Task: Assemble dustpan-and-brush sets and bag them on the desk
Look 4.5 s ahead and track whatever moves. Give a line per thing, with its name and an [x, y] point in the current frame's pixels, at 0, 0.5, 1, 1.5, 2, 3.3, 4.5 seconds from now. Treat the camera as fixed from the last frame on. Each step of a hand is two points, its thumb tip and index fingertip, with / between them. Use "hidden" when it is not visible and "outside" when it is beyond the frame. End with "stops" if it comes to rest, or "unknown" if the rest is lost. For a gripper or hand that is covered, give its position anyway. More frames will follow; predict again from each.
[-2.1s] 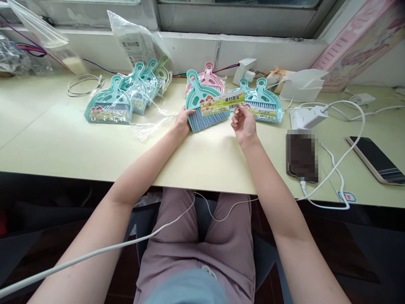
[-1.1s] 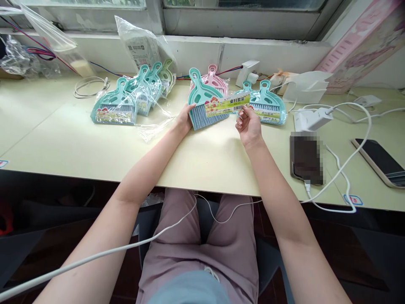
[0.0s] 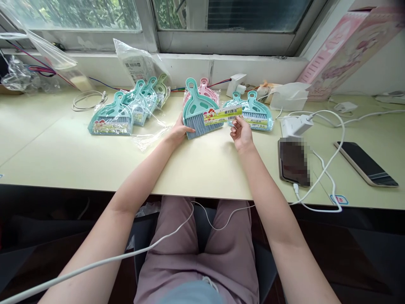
teal dustpan with brush: [200, 111] [207, 111] [206, 112] [206, 112] [210, 116] stops
yellow-green paper label: [223, 115] [208, 126] [210, 123] [209, 123] [213, 126] [213, 130] [210, 132]
right hand: [235, 110]/[237, 119] [213, 124]/[218, 127] [213, 125]/[219, 127] [220, 125]/[225, 127] [222, 129]/[223, 128] [223, 127]/[229, 121] [220, 126]/[225, 124]

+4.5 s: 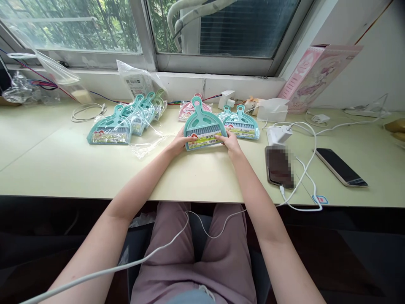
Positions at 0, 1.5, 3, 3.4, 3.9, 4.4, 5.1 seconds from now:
teal dustpan with brush: [203, 127] [203, 125] [199, 137] [201, 140] [197, 144] stops
clear plastic bag: [149, 145] [149, 145] [165, 129] [167, 127] [168, 122] [171, 119] [176, 122]
left hand: [198, 139]/[196, 123] [200, 137]/[197, 125] [170, 134]/[173, 131] [175, 135]/[174, 133] [171, 127]/[173, 127] [175, 126]/[176, 127] [184, 129]/[185, 131]
right hand: [213, 135]/[218, 133] [209, 134]/[212, 128] [206, 140]/[210, 134] [207, 142]/[210, 137] [207, 143]/[209, 138] [205, 143]/[207, 138] [203, 142]/[205, 138]

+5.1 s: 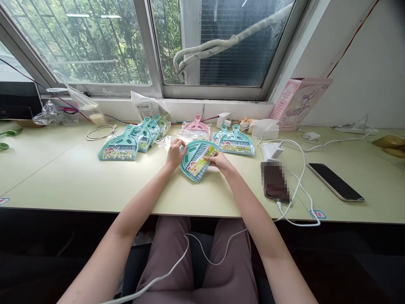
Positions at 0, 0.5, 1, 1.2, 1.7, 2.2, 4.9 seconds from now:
teal dustpan with brush: [197, 159] [204, 147] [190, 155] [190, 156] [206, 141] [204, 146] [168, 174]
yellow-green paper label: [202, 161] [207, 152] [198, 160] [198, 162] [211, 148] [209, 153] [183, 174]
clear plastic bag: [178, 140] [184, 134] [171, 148] [175, 151] [192, 136] [195, 140] [160, 179]
left hand: [185, 146]/[186, 148] [189, 144]/[185, 134] [164, 134]/[182, 133] [177, 138]/[192, 140] [178, 137]/[197, 141] [202, 156]/[198, 148] [155, 195]/[175, 182]
right hand: [202, 158]/[204, 154] [209, 151]/[212, 148] [201, 157]/[201, 153] [199, 158]/[199, 154] [212, 147]/[216, 145] [211, 150]/[214, 148] [186, 168]/[185, 158]

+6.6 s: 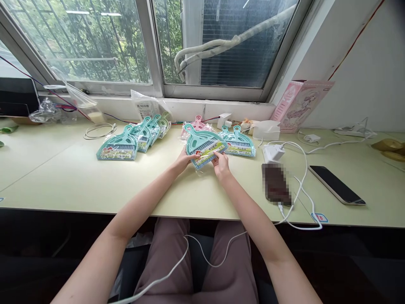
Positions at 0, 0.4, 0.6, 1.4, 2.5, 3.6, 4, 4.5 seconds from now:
teal dustpan with brush: [204, 146] [204, 146] [208, 143] [205, 145] [197, 140] [198, 141] [198, 144] [192, 144]
yellow-green paper label: [208, 152] [209, 152] [212, 148] [209, 151] [200, 147] [201, 149] [201, 151] [193, 148]
clear plastic bag: [204, 149] [204, 149] [208, 148] [205, 150] [197, 144] [198, 146] [198, 149] [192, 146]
left hand: [201, 156]/[196, 141] [202, 155]/[199, 142] [206, 156]/[205, 148] [205, 157]/[203, 151] [193, 153]/[191, 146] [196, 154]/[195, 147] [193, 154]/[194, 149] [183, 151]/[185, 147]
right hand: [213, 151]/[217, 148] [215, 148]/[217, 146] [218, 146]/[220, 143] [217, 149]/[219, 146] [217, 151]/[215, 145] [207, 154]/[207, 152] [205, 154]/[205, 154] [216, 153]/[214, 138]

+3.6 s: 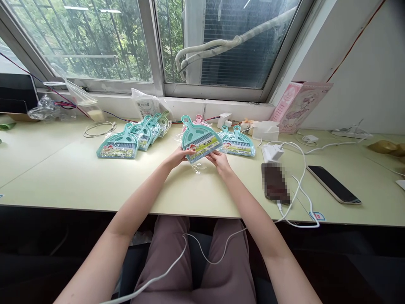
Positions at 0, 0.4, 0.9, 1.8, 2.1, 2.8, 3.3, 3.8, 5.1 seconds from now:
teal dustpan with brush: [199, 140] [199, 143] [193, 143] [197, 147] [197, 148] [197, 148] [197, 147] [198, 150] [203, 140]
yellow-green paper label: [202, 148] [203, 150] [195, 147] [200, 152] [200, 152] [200, 153] [200, 152] [200, 156] [202, 147]
left hand: [197, 153]/[197, 145] [194, 153]/[195, 147] [185, 150]/[186, 145] [191, 157]/[191, 150] [192, 157]/[192, 151] [193, 158]/[193, 151] [194, 158]/[195, 151] [193, 160]/[194, 152] [193, 142]/[192, 146]
right hand: [208, 153]/[209, 151] [207, 153]/[206, 152] [217, 152]/[215, 137] [212, 148]/[213, 149] [213, 148]/[212, 149] [213, 148]/[213, 149] [213, 148]/[213, 147] [212, 152]/[211, 149] [207, 152]/[214, 144]

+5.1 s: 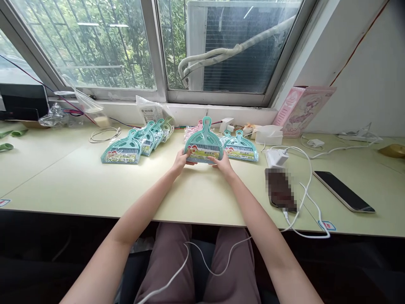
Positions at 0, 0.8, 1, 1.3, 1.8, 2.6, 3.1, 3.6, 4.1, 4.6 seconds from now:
teal dustpan with brush: [204, 145] [205, 146] [205, 146] [190, 152] [116, 155] [125, 151] [128, 150] [124, 151] stops
yellow-green paper label: [203, 153] [205, 154] [204, 155] [190, 162] [116, 163] [123, 158] [125, 158] [122, 158] stops
clear plastic bag: [204, 147] [205, 147] [205, 148] [190, 154] [116, 157] [124, 153] [127, 151] [124, 153] stops
bagged teal dustpan set: [240, 148] [240, 148] [240, 148] [240, 148] [240, 148] [240, 148] [240, 148] [239, 147] [235, 139] [199, 153]
left hand: [194, 148]/[194, 151] [199, 153]/[196, 152] [194, 150]/[194, 153] [177, 156]/[177, 157] [105, 161]/[99, 165] [120, 151]/[107, 144] [119, 150]/[114, 142] [163, 161]/[171, 159] [194, 148]/[196, 147] [194, 150]/[194, 146]
right hand: [208, 157]/[215, 149] [216, 149]/[216, 150] [219, 147]/[216, 150] [207, 155]/[203, 155] [204, 157]/[200, 161] [205, 158]/[202, 161] [232, 153]/[231, 147] [250, 156]/[258, 152] [247, 152]/[254, 148] [211, 160]/[210, 150]

